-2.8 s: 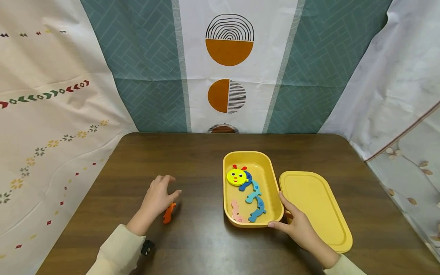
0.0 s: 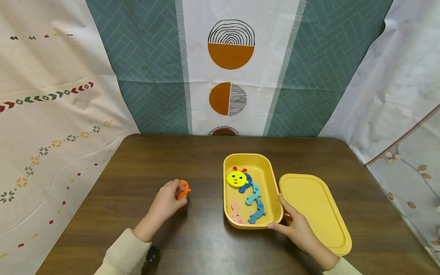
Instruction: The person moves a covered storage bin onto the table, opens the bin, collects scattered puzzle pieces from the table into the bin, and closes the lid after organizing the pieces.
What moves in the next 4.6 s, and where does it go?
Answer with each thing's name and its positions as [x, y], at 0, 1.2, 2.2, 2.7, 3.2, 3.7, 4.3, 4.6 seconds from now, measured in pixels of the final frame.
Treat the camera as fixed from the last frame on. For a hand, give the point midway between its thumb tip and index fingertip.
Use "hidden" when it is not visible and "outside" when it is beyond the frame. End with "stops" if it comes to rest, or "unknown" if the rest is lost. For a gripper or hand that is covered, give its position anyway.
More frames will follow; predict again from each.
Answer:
orange puzzle piece: [185, 190] [218, 182] [248, 191] [248, 197] [248, 201] [248, 198] [243, 202] [243, 202]
left hand: [180, 196] [214, 187] [243, 197] [242, 204] [246, 203] [246, 190] [274, 215] [297, 243]

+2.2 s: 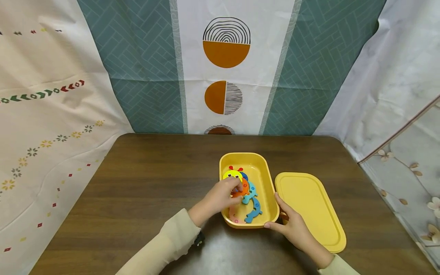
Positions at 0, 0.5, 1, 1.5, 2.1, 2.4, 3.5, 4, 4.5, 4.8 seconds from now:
orange puzzle piece: [244, 190] [245, 197] [244, 200] [244, 197] [240, 202] stops
left hand: [239, 196] [238, 203] [243, 203] [243, 189] [270, 215] [293, 242] [297, 235] [299, 238] [297, 231] [295, 230]

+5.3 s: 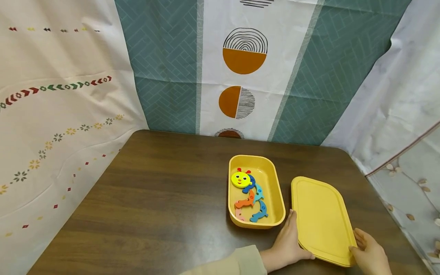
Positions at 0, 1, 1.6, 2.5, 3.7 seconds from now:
yellow bin lid: [323, 219] [310, 207] [294, 201] [272, 191] [256, 189]
left hand: [304, 232] [289, 223] [273, 217] [250, 207] [235, 204]
right hand: [350, 239] [338, 226] [319, 217] [296, 202] [279, 199]

